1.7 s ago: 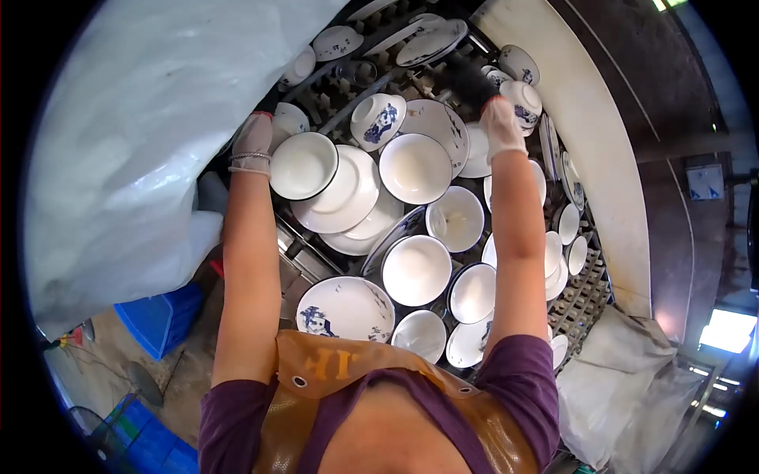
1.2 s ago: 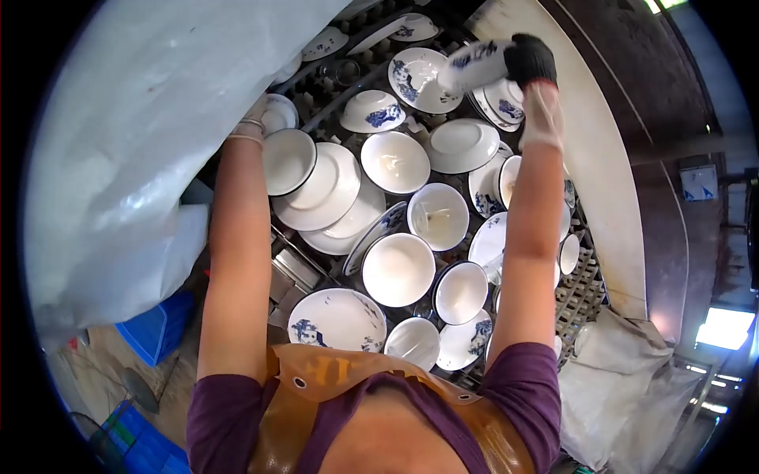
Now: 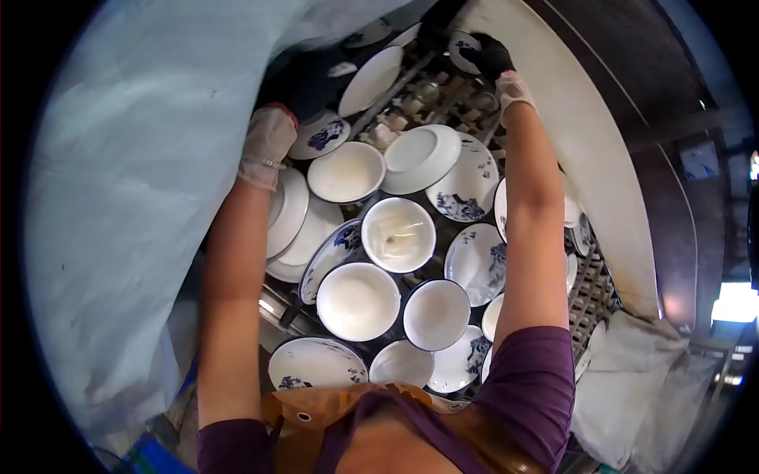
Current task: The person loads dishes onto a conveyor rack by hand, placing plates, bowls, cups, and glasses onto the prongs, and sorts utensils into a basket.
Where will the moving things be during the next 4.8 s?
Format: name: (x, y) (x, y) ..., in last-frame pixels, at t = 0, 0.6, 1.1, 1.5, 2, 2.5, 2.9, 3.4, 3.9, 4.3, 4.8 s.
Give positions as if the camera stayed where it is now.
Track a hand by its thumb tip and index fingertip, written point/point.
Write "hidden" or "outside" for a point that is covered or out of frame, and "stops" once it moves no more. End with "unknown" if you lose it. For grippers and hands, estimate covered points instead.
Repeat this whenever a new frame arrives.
bunch of white ceramic spoons: hidden hidden (534, 325) hidden hidden hidden (363, 291) (391, 324) (413, 314) (512, 254) (533, 284)
white bowl with dark rim: (346, 172) (336, 184) (495, 239) (505, 272) stops
blue-patterned plate: (463, 178) (463, 178) (463, 178) (463, 178) (463, 178) (463, 178) (472, 155) (463, 178) hidden hidden hidden
plain white plate: (420, 158) (420, 158) (420, 158) (420, 158) (375, 175) (375, 184) hidden hidden hidden hidden hidden
plain white plate: (285, 213) (284, 216) (334, 222) (332, 213) hidden hidden hidden hidden hidden hidden hidden
plain white plate: (311, 237) (311, 237) (311, 237) (311, 237) (311, 237) (311, 237) (384, 297) (429, 313) hidden hidden hidden
left hand: (345, 74)/(338, 59) (282, 204)/(268, 191) (525, 330)/(530, 313) (286, 222)/(271, 199) (282, 258)/(262, 246) (286, 272)/(267, 262) (342, 283)/(326, 273) (386, 321)/(386, 308) (398, 312)/(400, 292) (494, 266)/(506, 238) (531, 289)/(535, 270)
right hand: (463, 47)/(474, 32) (346, 164)/(337, 135) (515, 206)/(512, 194) (339, 199)/(330, 154) (411, 164)/(384, 130) (449, 71)/(452, 56) (471, 119)/(477, 97) (470, 128)/(471, 108) (485, 178)/(490, 161) (475, 159)/(473, 148) (544, 272)/(540, 260)

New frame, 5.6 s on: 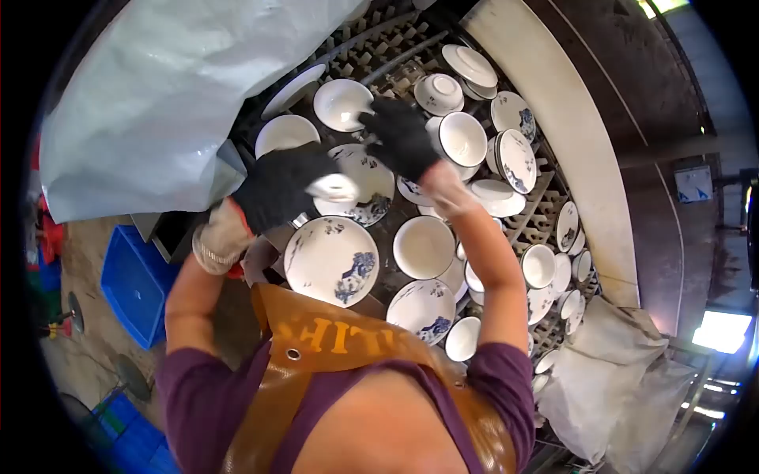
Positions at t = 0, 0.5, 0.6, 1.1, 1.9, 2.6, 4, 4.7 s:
bunch of white ceramic spoons: (333, 187) (318, 149) (315, 142) (303, 109) (309, 228) (371, 184) hidden hidden
white bowl with dark rim: (463, 139) (463, 139) (463, 139) (463, 139) (450, 120) (458, 110) hidden hidden
blue-patterned deep plate: (356, 184) (339, 176) (334, 183) (383, 115) (383, 115) (383, 115) hidden hidden
small blue-patterned bowl: (344, 104) (379, 85) (379, 85) (379, 85) (379, 85) (379, 85) hidden hidden
blue-patterned plate: (514, 115) (514, 115) (514, 115) (514, 115) (514, 115) (514, 115) (518, 121) (493, 127)
left hand: (325, 197)/(337, 177) (289, 179)/(296, 155) (287, 174)/(296, 152) (295, 120)/(302, 94) (318, 242)/(316, 225) (371, 196)/(378, 167) (431, 38)/(429, 31) (490, 43)/(486, 31)
right hand: (377, 144)/(370, 120) (361, 138)/(367, 114) (352, 161)/(352, 139) (378, 112)/(385, 102) (453, 124)/(460, 107) (434, 143)/(437, 132) (541, 107)/(546, 100) (509, 75)/(510, 77)

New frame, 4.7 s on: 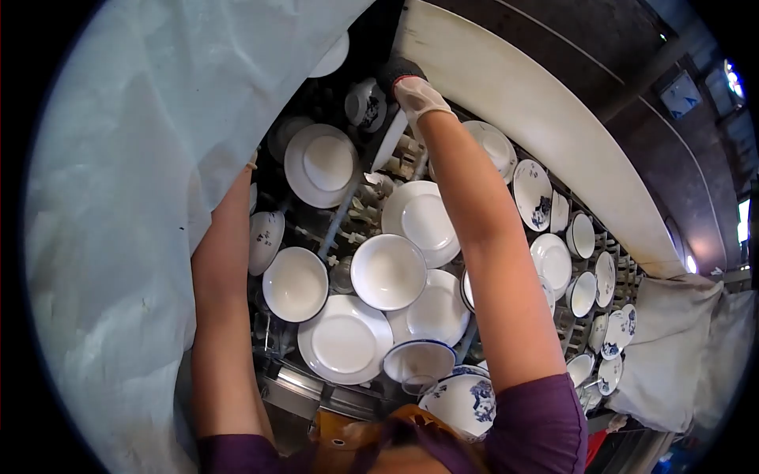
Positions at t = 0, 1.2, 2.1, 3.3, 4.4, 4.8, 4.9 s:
bunch of white ceramic spoons: hidden (471, 148) hidden (379, 346) (431, 384) (439, 365) (444, 365)
plain white plate: (422, 222) (441, 226) hidden hidden hidden hidden hidden
blue-patterned plate: hidden (522, 331) (522, 331) (522, 331) (522, 331) (556, 296) (569, 276)
left hand: (281, 66)/(271, 56) (467, 176)/(454, 151) (312, 277)/(290, 262) (384, 359)/(352, 349) (415, 389)/(417, 378) (429, 373)/(423, 358) (431, 373)/(426, 359)
right hand: (370, 70)/(377, 70) (472, 227)/(477, 194) (408, 243)/(404, 222) (520, 283)/(522, 253) (538, 265)/(534, 251) (569, 287)/(574, 264) (583, 268)/(595, 247)

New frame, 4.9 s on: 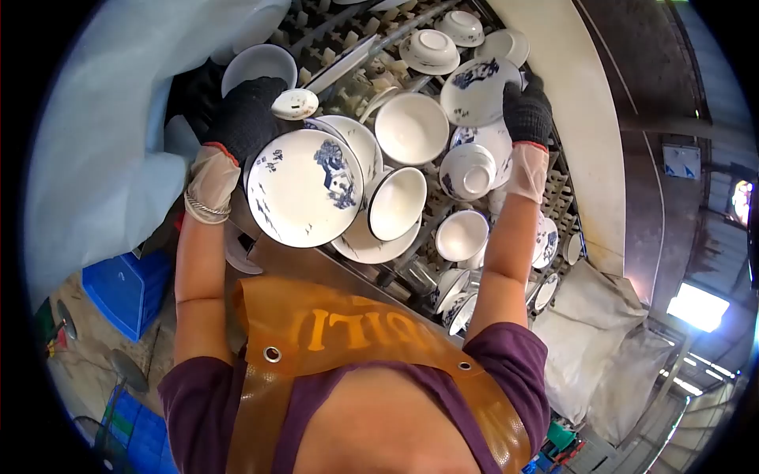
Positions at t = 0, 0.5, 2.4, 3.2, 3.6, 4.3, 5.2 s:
bunch of white ceramic spoons: (295, 104) (288, 80) (567, 244) (488, 402) hidden hidden hidden
white ceramic spoon: (379, 102) (379, 102) (565, 289) hidden hidden hidden hidden
blue-patterned plate: (480, 91) (457, 86) hidden hidden hidden hidden hidden
white bowl with dark rim: (412, 128) (436, 156) hidden hidden hidden hidden hidden
large blue-patterned plate: (305, 187) (305, 187) (305, 187) (305, 187) (305, 161) (410, 216) (543, 217)
left hand: (277, 107)/(278, 82) (270, 91)/(262, 68) (557, 253)/(564, 243) (496, 382)/(504, 377) (330, 156)/(310, 133) (465, 258)/(471, 242) (515, 213)/(517, 179)
right hand: (499, 86)/(521, 79) (451, 142)/(446, 117) (539, 282)/(537, 259) (496, 395)/(498, 397) (559, 312)/(568, 306) (435, 211)/(427, 174) (601, 236)/(610, 226)

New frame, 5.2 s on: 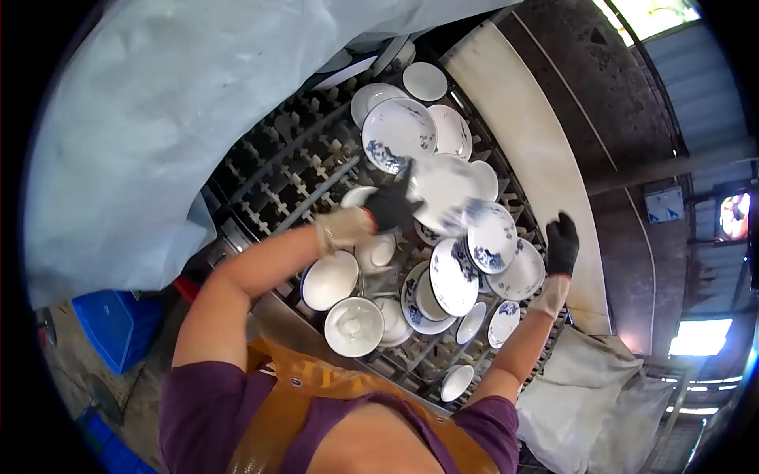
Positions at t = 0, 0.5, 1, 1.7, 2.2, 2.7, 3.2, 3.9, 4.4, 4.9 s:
blue-patterned deep plate: (398, 134) (392, 150) (387, 174) (342, 183) (342, 183) (344, 186) hidden hidden hidden hidden
white bowl with blue rim: (330, 280) (330, 280) (330, 280) (330, 280) (330, 280) (330, 280) (330, 280) (366, 290) (487, 331) (487, 331)
white bowl holding a glass: (353, 326) (353, 326) (353, 326) (353, 326) (353, 326) (353, 326) (353, 326) (361, 344) (437, 393) (436, 387)
small blue-patterned bowl: hidden (485, 182) (485, 182) (485, 182) (485, 182) (485, 182) (485, 182) (480, 176) (477, 190) (475, 203)
left hand: (418, 202)/(406, 156) (394, 101)/(392, 98) (384, 109)/(372, 67) (344, 90)/(353, 59) (349, 124)/(345, 90) (343, 176)/(319, 128) (371, 224)/(370, 187) (362, 304)/(350, 275) (462, 377)/(473, 355) (416, 314)/(422, 299)
right hand: (549, 225)/(559, 213) (416, 135)/(417, 119) (392, 130)/(389, 138) (446, 62)/(446, 59) (405, 54)/(408, 46) (412, 72)/(416, 54) (437, 109)/(439, 96) (458, 197)/(465, 179) (462, 203)/(471, 183) (485, 239)/(488, 233)

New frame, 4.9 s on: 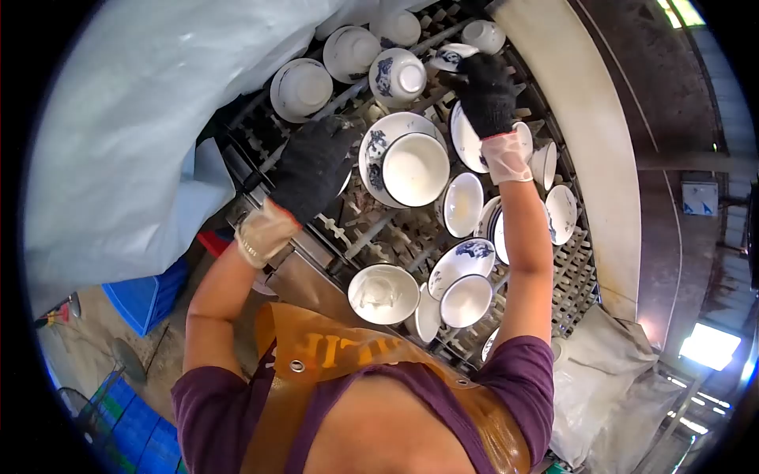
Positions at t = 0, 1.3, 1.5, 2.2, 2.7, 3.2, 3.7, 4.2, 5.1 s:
white bowl holding a glass: (383, 294) (383, 294) (383, 294) (383, 294) (387, 289) (373, 277) (371, 272) (390, 291) (402, 312)
small blue-patterned bowl: (453, 57) (449, 82) (449, 82) (449, 82) (449, 82) (449, 82) hidden hidden hidden
white bowl with dark rim: (415, 169) (415, 221) (417, 218) (424, 232) (408, 223) stops
blue-patterned deep plate: (470, 136) (473, 149) (462, 156) (527, 128) stops
blue-patterned plate: hidden hidden (518, 190) (510, 185) (502, 162) (501, 172) hidden hidden hidden
large blue-patterned plate: (461, 265) (461, 265) (461, 265) (461, 265) (461, 265) (461, 265) (461, 265) (485, 280) (498, 224)
left hand: (348, 158)/(354, 134) (392, 271)/(410, 251) (413, 283)/(426, 255) (407, 235)/(421, 218) (397, 315)/(415, 283) (375, 315)/(376, 306) (391, 317)/(390, 307) (398, 337)/(399, 335) (413, 355)/(416, 354)
right hand: (456, 78)/(459, 69) (496, 136)/(498, 123) (483, 144)/(480, 122) (504, 164)/(507, 143) (531, 156)/(546, 135) (523, 180)/(525, 167) (492, 186)/(489, 169) (503, 271)/(506, 252) (523, 229)/(540, 206)

